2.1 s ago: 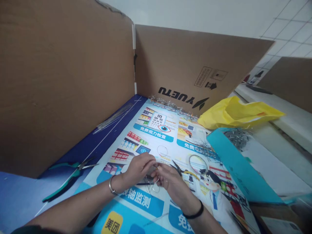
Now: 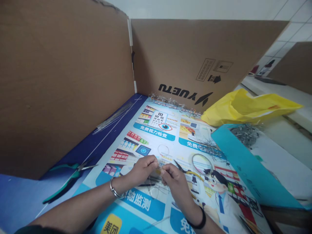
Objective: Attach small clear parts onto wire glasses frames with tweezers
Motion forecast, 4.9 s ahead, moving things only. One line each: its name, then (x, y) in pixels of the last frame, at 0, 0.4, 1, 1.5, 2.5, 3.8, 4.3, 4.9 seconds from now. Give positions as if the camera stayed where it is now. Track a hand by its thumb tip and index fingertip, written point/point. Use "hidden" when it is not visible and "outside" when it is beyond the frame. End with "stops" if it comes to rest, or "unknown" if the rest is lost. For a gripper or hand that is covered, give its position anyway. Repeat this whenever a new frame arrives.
thin wire glasses frame: (156, 181) (156, 181) (158, 176) (158, 177) (158, 178) (157, 169) (157, 175) (158, 178)
left hand: (158, 163)/(154, 169) (159, 163)/(154, 169) (160, 162)/(158, 165) (161, 162)/(157, 167) (157, 166)/(159, 170) (155, 156)/(156, 158) (159, 161)/(156, 165) (158, 166)/(157, 172)
right hand: (162, 169)/(162, 174) (161, 169)/(162, 176) (165, 164)/(165, 167) (164, 166)/(164, 167) (163, 169)/(162, 172) (168, 162)/(166, 168) (161, 166)/(160, 172) (163, 169)/(163, 174)

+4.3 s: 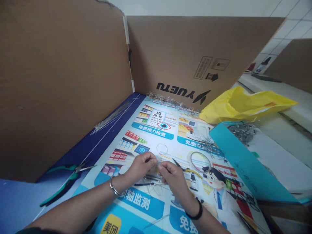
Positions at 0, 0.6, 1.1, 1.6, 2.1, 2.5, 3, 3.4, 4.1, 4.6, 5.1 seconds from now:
thin wire glasses frame: (156, 174) (157, 177) (157, 175) (162, 165) (162, 164) (158, 161) (147, 157) (147, 154) (144, 158) (146, 155) (145, 156)
left hand: (157, 160)/(154, 164) (157, 165)/(156, 171) (157, 162)/(155, 167) (160, 171)/(156, 166) (153, 165)/(156, 165) (148, 159)/(152, 158) (138, 151)/(140, 153) (138, 146)/(140, 140) (143, 165)/(146, 148) (137, 149)/(141, 144) (137, 154)/(141, 149)
right hand: (160, 165)/(159, 171) (162, 168)/(162, 173) (160, 166)/(161, 172) (172, 157)/(171, 164) (172, 158)/(171, 164) (168, 160)/(167, 165) (157, 154)/(157, 157) (158, 152)/(155, 148) (150, 157)/(146, 147) (157, 151)/(153, 147) (153, 155)/(150, 147)

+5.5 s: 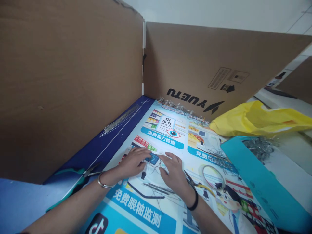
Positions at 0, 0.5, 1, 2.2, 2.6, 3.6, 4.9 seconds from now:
thin wire glasses frame: (155, 163) (155, 165) (154, 165) (154, 164) (156, 164) (158, 156) (155, 154)
left hand: (144, 163)/(153, 158) (141, 159)/(153, 157) (147, 165)/(153, 158) (146, 160)/(154, 157) (148, 158)/(154, 155) (143, 149)/(145, 149) (146, 143)/(144, 141)
right hand: (163, 168)/(159, 157) (165, 168)/(159, 157) (164, 168)/(158, 157) (163, 168)/(155, 162) (167, 164)/(160, 159) (180, 163)/(178, 164) (157, 205)/(157, 190)

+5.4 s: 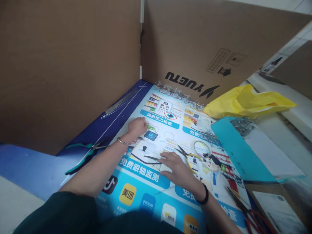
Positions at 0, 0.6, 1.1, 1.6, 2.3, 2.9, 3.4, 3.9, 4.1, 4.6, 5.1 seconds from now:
left hand: (146, 124)/(144, 124) (146, 123)/(144, 123) (146, 119)/(146, 119) (174, 149)/(172, 153) (164, 148)/(164, 153) (164, 144)/(165, 149) (145, 123)/(143, 125) (145, 123)/(145, 121) (145, 120)/(145, 119) (143, 117)/(143, 118) (150, 124)/(148, 124)
right hand: (162, 172)/(158, 162) (159, 170)/(158, 175) (170, 157)/(170, 160) (175, 152)/(174, 154) (172, 156)/(171, 146) (170, 153)/(169, 147) (167, 150)/(167, 145) (163, 149)/(163, 145) (162, 148)/(163, 144) stops

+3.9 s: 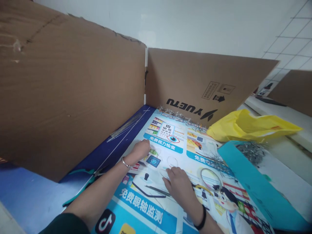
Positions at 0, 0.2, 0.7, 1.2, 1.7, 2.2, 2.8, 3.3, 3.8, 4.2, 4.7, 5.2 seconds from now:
thin wire glasses frame: (155, 155) (155, 153) (155, 150) (157, 151) (157, 150) (158, 150) (156, 150) (159, 153) (158, 152) (159, 153) (165, 159) (161, 146)
left hand: (148, 147)/(148, 145) (148, 144)/(148, 143) (146, 140)/(146, 141) (153, 148)/(150, 148) (151, 146)/(150, 147) (151, 145)/(151, 145) (148, 142)/(148, 146) (154, 148)/(153, 151) (154, 145)/(151, 148) (155, 145)/(151, 148) (161, 156)/(158, 158) (159, 142)/(157, 145)

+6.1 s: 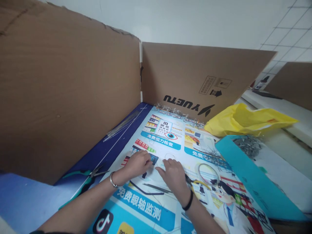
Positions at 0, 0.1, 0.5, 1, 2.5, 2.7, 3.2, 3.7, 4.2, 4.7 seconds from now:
short thin wire piece: hidden hidden (164, 183) (164, 183) (178, 189) (178, 186) (175, 177) (173, 174) (172, 170) (170, 173)
left hand: (150, 161)/(149, 165) (149, 159)/(148, 163) (152, 162)/(154, 164) (152, 187)/(150, 183) (163, 182)/(165, 183) (164, 182)/(166, 182) (165, 178)/(166, 181) (164, 175)/(167, 179) (170, 171)/(168, 174) (170, 170)/(168, 174)
right hand: (158, 167)/(163, 164) (162, 166)/(166, 162) (177, 186)/(176, 185) (179, 199)/(178, 200) (185, 196)/(184, 201) (182, 191)/(182, 196) (180, 181)/(177, 186) (176, 175)/(172, 178) (173, 173)/(172, 176) (171, 173)/(171, 177)

